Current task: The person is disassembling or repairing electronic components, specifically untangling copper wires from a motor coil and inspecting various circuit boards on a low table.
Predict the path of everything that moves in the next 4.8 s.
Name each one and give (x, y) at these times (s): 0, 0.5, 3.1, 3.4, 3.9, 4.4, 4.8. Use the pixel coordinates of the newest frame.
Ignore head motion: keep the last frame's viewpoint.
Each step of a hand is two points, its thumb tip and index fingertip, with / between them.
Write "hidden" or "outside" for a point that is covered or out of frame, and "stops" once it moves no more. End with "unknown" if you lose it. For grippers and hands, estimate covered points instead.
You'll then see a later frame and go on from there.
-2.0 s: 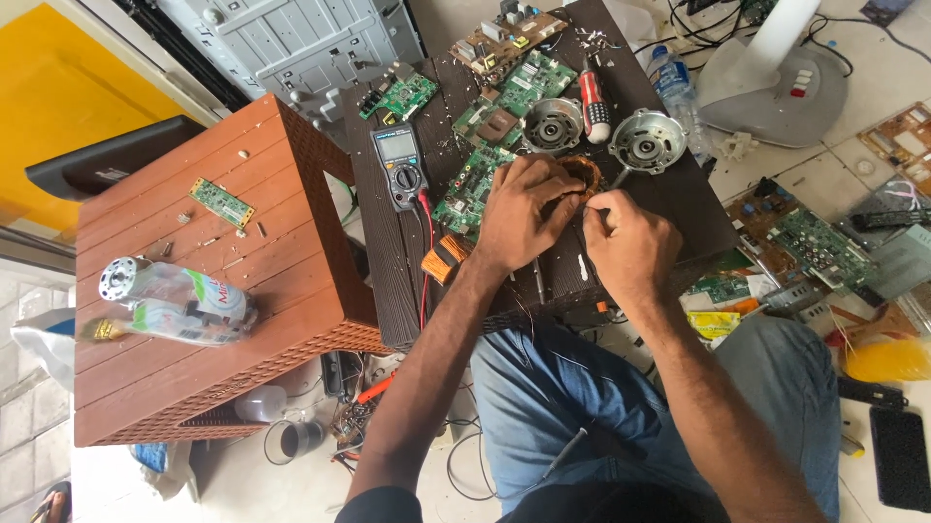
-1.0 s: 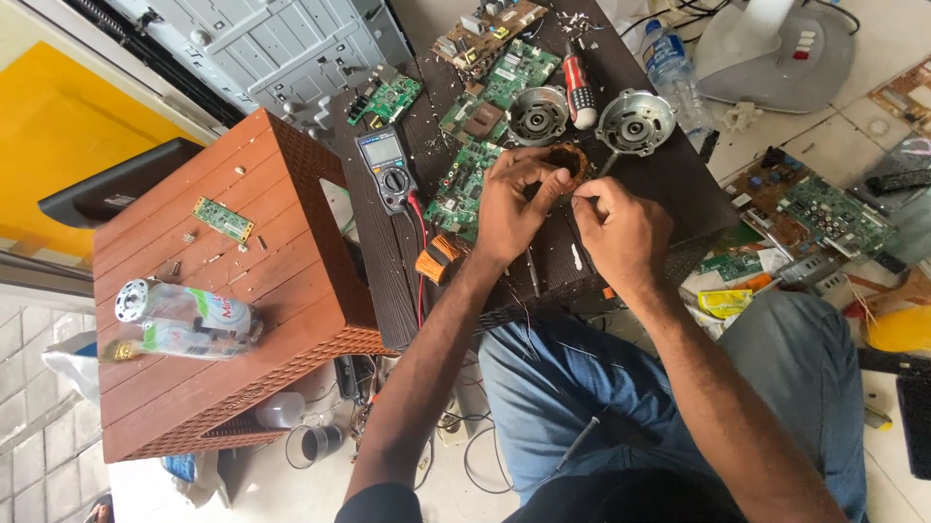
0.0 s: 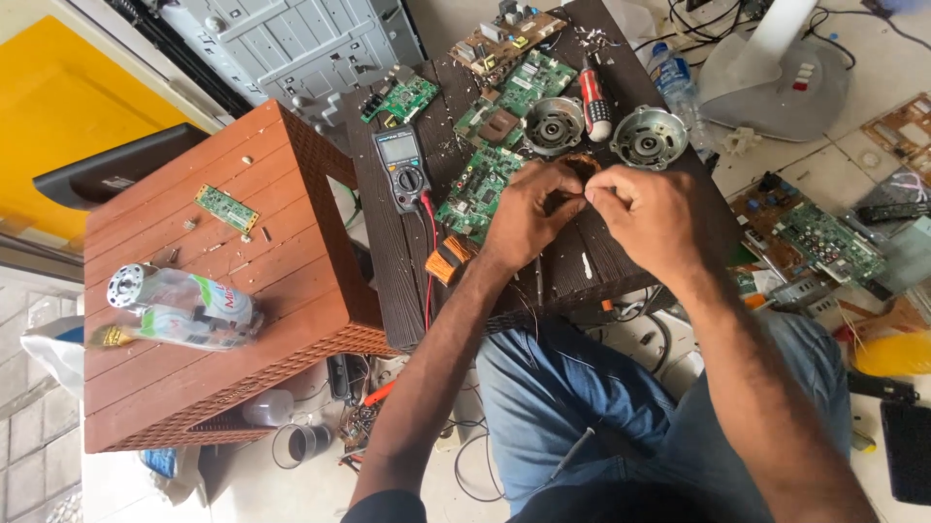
thin copper wire strand: (586, 189) (573, 169) (696, 221) (590, 142) (563, 144) stops
left hand: (585, 206)/(578, 189) (579, 207)/(582, 192) (566, 210)/(559, 185) (560, 212)/(548, 176) (563, 206)/(557, 148) (563, 205)/(559, 145) (567, 211)/(573, 180)
right hand: (595, 192)/(588, 191) (579, 173)/(581, 166) (855, 17)/outside (616, 110)/(610, 104) (587, 129)/(578, 121) (590, 138)/(579, 132) (583, 136)/(576, 131)

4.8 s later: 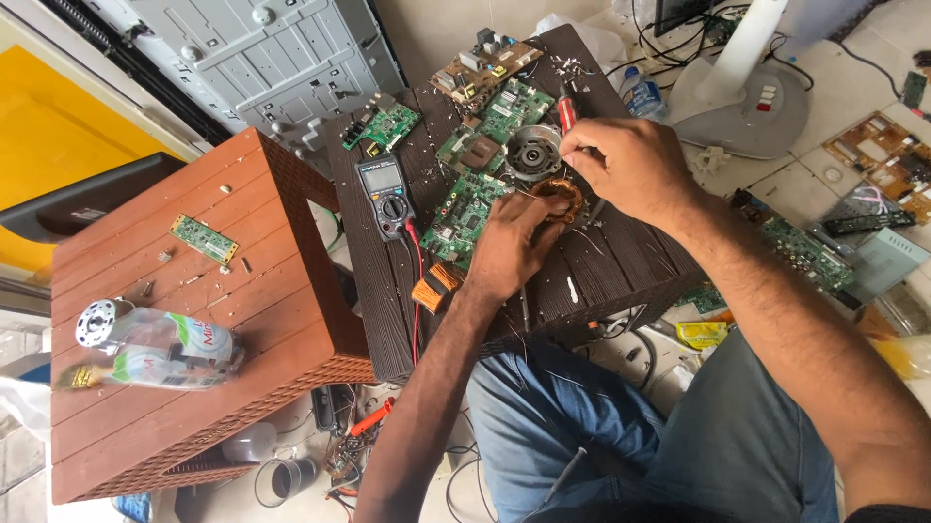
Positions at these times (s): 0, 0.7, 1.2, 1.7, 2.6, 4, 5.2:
thin copper wire strand: (560, 164) (556, 191) (559, 176) (575, 168) (565, 185) stops
left hand: (562, 230)/(567, 201) (561, 230)/(570, 202) (561, 227)/(565, 192) (561, 231)/(552, 211) (565, 225)/(562, 196) (568, 222)/(573, 195) (569, 226)/(573, 200)
right hand: (577, 158)/(570, 154) (566, 190)/(559, 185) (575, 170)/(572, 176) (585, 150)/(582, 156) (569, 172)/(558, 167) stops

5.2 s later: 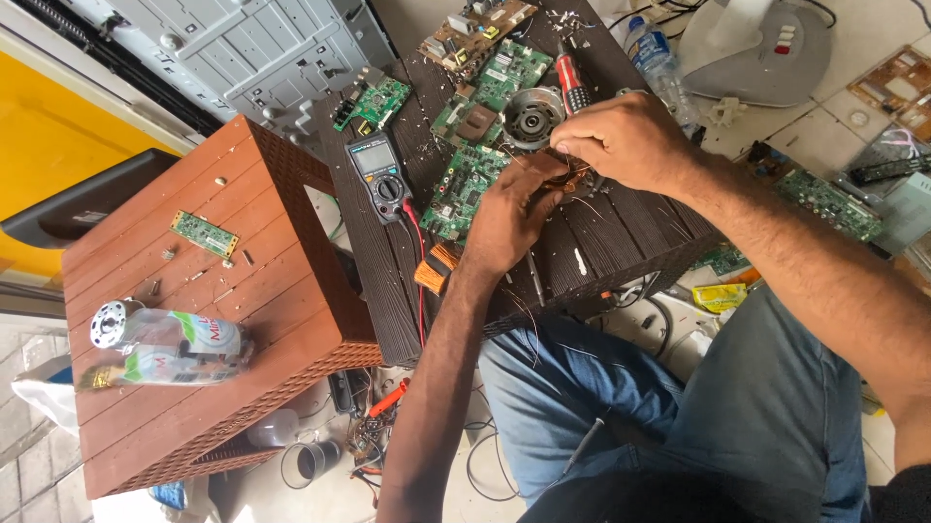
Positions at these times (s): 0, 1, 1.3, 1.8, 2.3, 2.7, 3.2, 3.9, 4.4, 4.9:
left hand: (564, 202)/(566, 173) (564, 199)/(567, 172) (563, 199)/(566, 171) (562, 201)/(566, 172) (561, 201)/(567, 170) (563, 201)/(566, 171) (560, 201)/(566, 171) (563, 199)/(565, 171) (561, 197)/(550, 163) (563, 189)/(567, 150)
right hand: (566, 142)/(554, 143) (563, 141)/(556, 144) (565, 146)/(555, 144) (565, 142)/(554, 140) (569, 144)/(556, 139) (573, 143)/(560, 142) (578, 142)/(565, 140) (569, 154)/(556, 148) (570, 163)/(561, 160) (576, 169)/(570, 164)

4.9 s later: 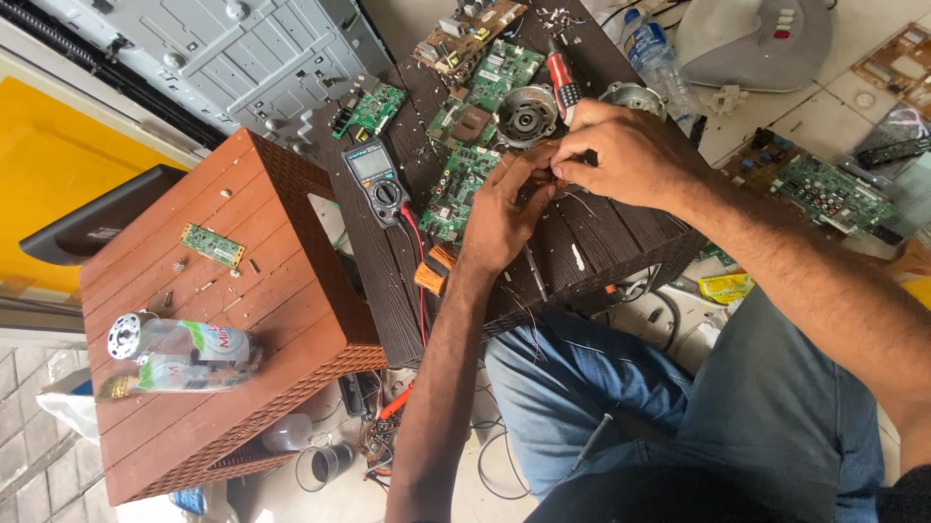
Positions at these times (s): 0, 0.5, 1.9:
thin copper wire strand: (556, 171) (559, 175) (564, 214)
left hand: (557, 188)/(559, 149) (563, 190)/(562, 157) (559, 191)/(560, 179)
right hand: (570, 168)/(564, 163) (564, 176)/(565, 174) (570, 222)/(570, 225)

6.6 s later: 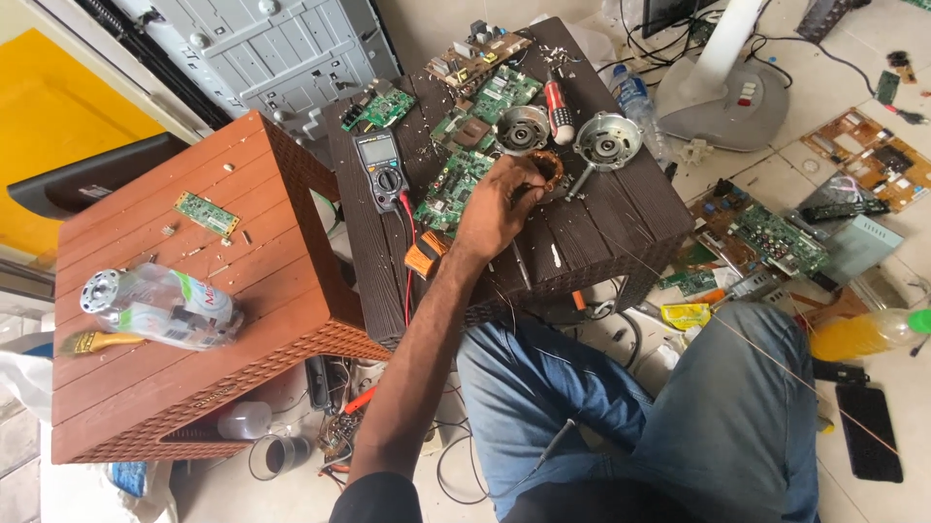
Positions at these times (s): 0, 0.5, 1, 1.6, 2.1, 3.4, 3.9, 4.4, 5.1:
thin copper wire strand: hidden hidden (639, 233) (544, 190) (542, 173) (547, 173) (547, 182) (547, 187) (554, 200)
left hand: (542, 196)/(542, 188) (538, 195)/(538, 186) (532, 197)/(530, 174) (536, 194)/(536, 186) (523, 177)/(525, 178) (516, 193)/(518, 171) (516, 191)/(522, 174) (518, 188)/(522, 162) (541, 176)/(540, 161)

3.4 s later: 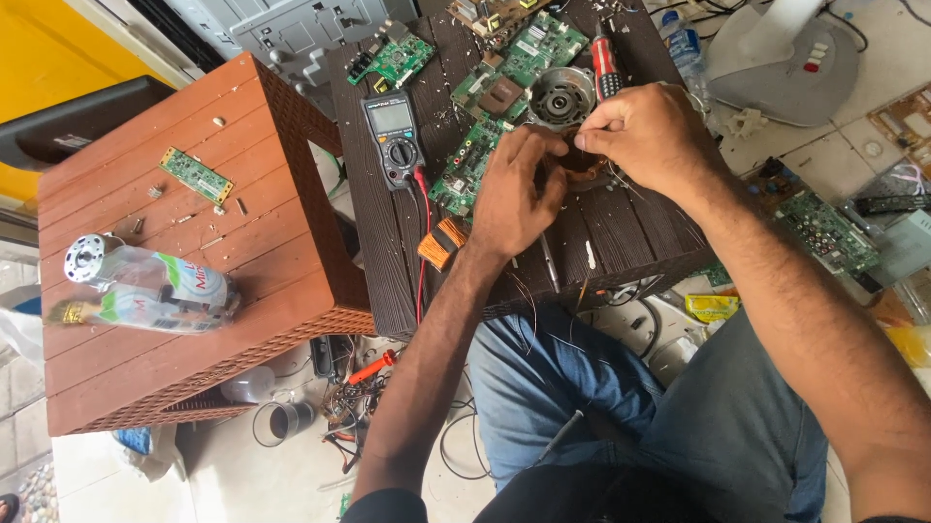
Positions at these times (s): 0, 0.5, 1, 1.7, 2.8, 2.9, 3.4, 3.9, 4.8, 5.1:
thin copper wire strand: (594, 157) (590, 164) (590, 170) (595, 185) (604, 234) (601, 219) (602, 220) (720, 87) (749, 178) (726, 184)
left hand: (555, 180)/(561, 155) (555, 178)/(565, 158) (558, 175)/(566, 144) (589, 164)/(589, 146) (590, 166)/(587, 159) (591, 167)/(587, 158) (590, 165)/(586, 158) (581, 165)/(578, 165) stops
right hand: (587, 140)/(590, 139) (589, 154)/(592, 149) (589, 166)/(590, 161) (594, 179)/(598, 169) (584, 218)/(603, 201) (579, 213)/(604, 197) (603, 211)/(603, 209) (677, 278)/(673, 270) (670, 228)/(644, 204) (714, 240)/(677, 232)

